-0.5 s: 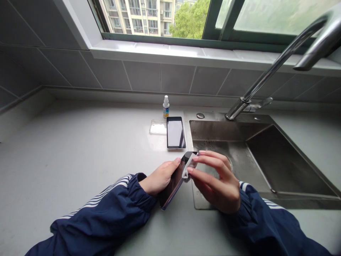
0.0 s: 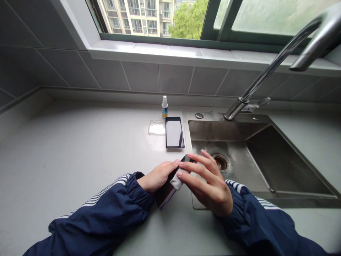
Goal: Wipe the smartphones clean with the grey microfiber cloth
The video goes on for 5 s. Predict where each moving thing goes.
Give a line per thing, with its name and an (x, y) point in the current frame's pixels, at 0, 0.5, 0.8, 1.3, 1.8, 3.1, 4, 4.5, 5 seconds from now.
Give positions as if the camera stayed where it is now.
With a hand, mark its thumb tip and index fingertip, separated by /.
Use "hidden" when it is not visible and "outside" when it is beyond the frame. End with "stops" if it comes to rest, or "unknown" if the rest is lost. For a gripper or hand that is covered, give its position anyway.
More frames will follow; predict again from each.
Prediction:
smartphone with purple rim: (177, 173) (180, 167) (179, 166) (182, 169) (184, 171) (182, 168) (184, 170) (184, 178) (183, 176)
grey microfiber cloth: (177, 179) (197, 166) (197, 165) (194, 163) (199, 178) (201, 169) (204, 170) (204, 169) (201, 167)
right hand: (189, 177)/(179, 175) (199, 166)/(197, 162) (198, 166)/(197, 162) (198, 166)/(194, 160) (200, 176)/(198, 171) (199, 175)/(197, 167) (207, 172)/(201, 166) (205, 176)/(197, 165) (199, 173)/(195, 158)

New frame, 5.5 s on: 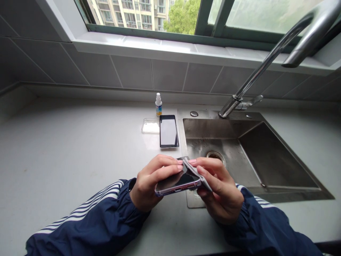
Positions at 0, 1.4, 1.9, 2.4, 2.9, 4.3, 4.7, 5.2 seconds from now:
smartphone with purple rim: (177, 178) (180, 172) (182, 180) (184, 182) (191, 178) (177, 161) (180, 164) (182, 164)
grey microfiber cloth: (196, 174) (199, 173) (209, 180) (203, 175) (213, 167) (203, 148) (206, 146) (210, 149)
left hand: (176, 182)/(184, 169) (172, 174)/(185, 165) (176, 183)/(187, 171) (177, 183)/(188, 171) (178, 180)/(177, 158) (174, 169)/(181, 157) (173, 172)/(183, 160) (174, 172)/(183, 159)
right hand: (202, 188)/(198, 168) (193, 184)/(186, 180) (205, 187)/(200, 174) (195, 178)/(194, 170) (204, 174)/(204, 170) (200, 149)/(198, 139) (204, 152)/(203, 137) (207, 157)/(209, 140)

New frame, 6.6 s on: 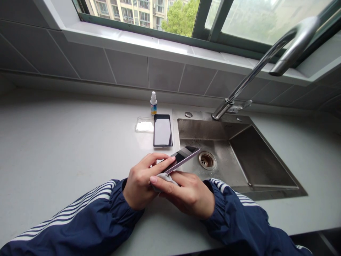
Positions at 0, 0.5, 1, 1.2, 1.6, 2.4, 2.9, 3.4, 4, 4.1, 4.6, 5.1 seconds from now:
smartphone with purple rim: (174, 164) (174, 164) (173, 163) (173, 161) (172, 157) (161, 155) (161, 155) (172, 179) (167, 170) (167, 170) (167, 176) (164, 166)
grey microfiber cloth: (166, 179) (173, 174) (185, 155) (191, 150) (199, 149) (191, 158) (193, 153) (198, 148) (164, 170) (164, 173) (175, 152) (157, 182)
left hand: (168, 176)/(175, 159) (163, 171)/(176, 158) (166, 170)/(176, 157) (165, 167)/(176, 155) (157, 163)/(170, 149) (164, 166)/(162, 137) (148, 145)/(176, 153) (166, 158)/(190, 176) (157, 151)/(182, 157) (155, 149)/(179, 154) (157, 151)/(183, 160) (152, 147)/(178, 155)
right hand: (165, 190)/(153, 180) (174, 181)/(159, 171) (186, 165)/(180, 151) (192, 156)/(188, 145) (193, 148)/(194, 144) (187, 152)/(180, 152) (195, 150)/(187, 140) (195, 149)/(193, 140) (166, 194)/(158, 173) (165, 199)/(157, 176) (169, 176)/(168, 151) (162, 219)/(152, 189)

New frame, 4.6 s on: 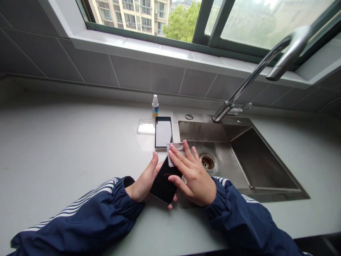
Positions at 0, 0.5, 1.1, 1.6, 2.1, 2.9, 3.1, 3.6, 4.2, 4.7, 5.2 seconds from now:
smartphone with purple rim: (167, 177) (165, 167) (164, 169) (164, 166) (165, 170) (167, 170) (167, 170) (165, 172) (165, 169) (160, 160) (164, 166)
grey microfiber cloth: (176, 154) (158, 183) (178, 154) (157, 184) (176, 155) (161, 173) (160, 180) (177, 157) (169, 164) (168, 176) (180, 150)
left hand: (158, 152)/(183, 162) (153, 148)/(179, 157) (152, 148)/(179, 156) (150, 149)/(175, 154) (152, 149)/(177, 152) (152, 150)/(176, 154) (150, 149)/(178, 156) (152, 150)/(180, 157) (151, 149)/(176, 150) (150, 147)/(169, 144) (154, 149)/(179, 159)
right hand: (170, 177)/(169, 152) (162, 219)/(153, 189) (176, 171)/(172, 152) (158, 224)/(148, 189) (174, 172)/(170, 152) (161, 202)/(155, 173) (159, 215)/(151, 184) (175, 172)/(169, 156) (167, 191)/(165, 161) (173, 184)/(162, 174) (188, 162)/(177, 146)

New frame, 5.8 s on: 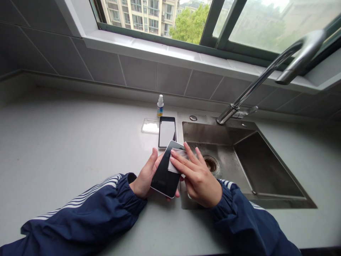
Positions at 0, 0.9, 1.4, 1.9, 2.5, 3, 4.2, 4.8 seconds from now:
smartphone with purple rim: (168, 169) (169, 169) (166, 164) (164, 162) (168, 168) (165, 162) (170, 169) (172, 170)
grey microfiber cloth: (177, 161) (182, 150) (169, 174) (172, 170) (181, 153) (171, 170) (176, 161) (167, 174)
left hand: (157, 148)/(180, 149) (155, 147)/(178, 150) (154, 146)/(175, 149) (152, 145)/(174, 147) (154, 147)/(178, 148) (151, 145)/(174, 146) (156, 150)/(176, 147) (157, 151)/(180, 151)
right hand: (188, 175)/(171, 159) (195, 168)/(181, 144) (185, 190)/(163, 171) (173, 190)/(167, 165) (180, 170)/(180, 147) (172, 189)/(166, 166) (171, 186)/(168, 158) (167, 198)/(161, 172)

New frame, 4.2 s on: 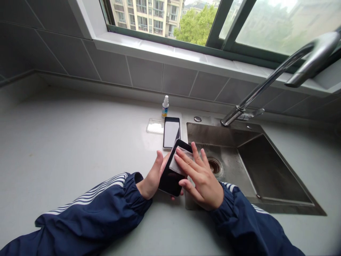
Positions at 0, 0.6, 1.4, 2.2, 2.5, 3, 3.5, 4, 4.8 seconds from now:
smartphone with purple rim: (175, 169) (177, 170) (148, 131) (154, 129) stops
grey microfiber cloth: (181, 161) (172, 173) (183, 181) (184, 175) (185, 172) (195, 152) (187, 151) (185, 156) (181, 170)
black square-cornered smartphone: (172, 132) (172, 132) (172, 132) (172, 132) (172, 132) (172, 132) (171, 133) (167, 138) (159, 148)
left hand: (162, 149)/(181, 147) (162, 150)/(185, 151) (146, 121)/(152, 127) (153, 122)/(149, 122) (149, 125)/(145, 123) (175, 161)/(162, 170) (171, 153)/(157, 164) (162, 142)/(162, 148) (147, 134)/(171, 134)
right hand: (176, 186)/(173, 158) (172, 198)/(166, 172) (186, 183)/(178, 179) (186, 175)/(180, 173) (185, 170)/(183, 171) (188, 144)/(189, 143) (176, 142)/(176, 142) unknown

